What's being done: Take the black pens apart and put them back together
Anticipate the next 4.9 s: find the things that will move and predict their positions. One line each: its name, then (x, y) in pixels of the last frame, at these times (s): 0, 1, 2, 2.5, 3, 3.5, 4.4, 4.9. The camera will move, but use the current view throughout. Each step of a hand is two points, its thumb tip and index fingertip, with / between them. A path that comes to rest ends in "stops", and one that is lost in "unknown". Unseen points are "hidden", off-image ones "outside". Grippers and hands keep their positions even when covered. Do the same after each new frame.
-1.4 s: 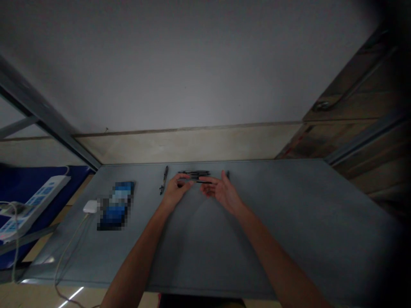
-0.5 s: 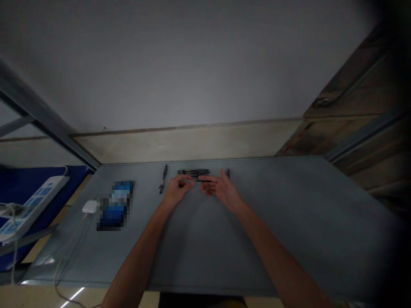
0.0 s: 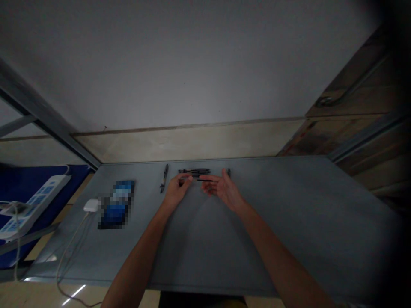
left hand: (193, 177)/(192, 178) (192, 178)/(192, 187) (192, 177)/(193, 187) (193, 178)/(193, 187) (195, 180)/(193, 186) (197, 182)/(194, 184) (197, 183)/(194, 184) (196, 183)/(194, 181)

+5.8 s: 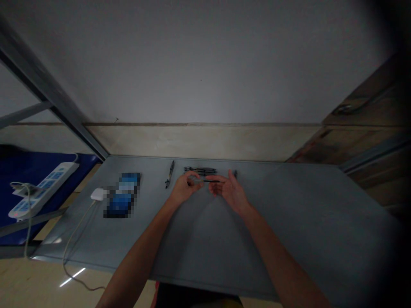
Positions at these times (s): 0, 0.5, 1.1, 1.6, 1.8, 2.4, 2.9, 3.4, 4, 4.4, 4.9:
clear pen barrel with black clicker: (195, 182) (196, 182) (198, 183) (198, 182) (201, 182) (202, 187) (202, 190) (195, 183) (197, 183) (196, 183) (200, 186)
thin black ink refill: (212, 181) (212, 181) (213, 181) (212, 182) (220, 181) (219, 183) hidden hidden (203, 179) (204, 179) (208, 183)
black pen grip and tip section: (236, 175) (236, 175) (236, 175) (236, 175) (236, 175) (236, 175) (236, 175) (236, 175) (233, 177) (231, 177) (226, 180)
left hand: (204, 184)/(201, 179) (205, 184)/(203, 182) (204, 180)/(204, 180) (205, 184)/(202, 182) (206, 183)/(203, 183) (206, 186)/(204, 188) (207, 190)/(207, 189) (200, 180)/(198, 183) (202, 182)/(200, 181) (202, 182)/(200, 181) (206, 185)/(204, 183)
right hand: (229, 170)/(210, 177) (228, 169)/(208, 178) (227, 169)/(207, 177) (227, 169)/(207, 178) (233, 169)/(217, 179) (228, 172)/(214, 180) (206, 186)/(200, 175) (232, 173)/(239, 167) (226, 175)/(225, 173) (225, 176)/(221, 174) (222, 180)/(217, 178)

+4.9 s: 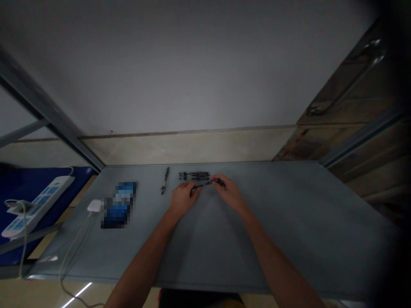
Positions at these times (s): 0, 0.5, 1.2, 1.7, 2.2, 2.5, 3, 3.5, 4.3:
clear pen barrel with black clicker: (194, 189) (195, 190) (196, 191) (196, 191) (197, 190) (198, 192) (199, 191) (185, 177) (216, 183)
black pen grip and tip section: (217, 181) (209, 188) (209, 187) (209, 188) (209, 187) (210, 188) (210, 187) (194, 187) (206, 192)
left hand: (200, 188)/(197, 187) (202, 192)/(201, 187) (202, 190)/(202, 191) (201, 189)/(201, 192) (202, 191)/(201, 190) (204, 193)/(204, 190) (203, 193)/(201, 191) (190, 177)/(190, 176) (209, 192)/(209, 197)
right hand: (213, 182)/(209, 180) (203, 187)/(204, 195) (204, 184)/(208, 194) (203, 185)/(206, 194) (204, 185)/(207, 193) (204, 184)/(211, 196) (204, 184)/(211, 195) (197, 193)/(195, 180) (224, 170)/(215, 175)

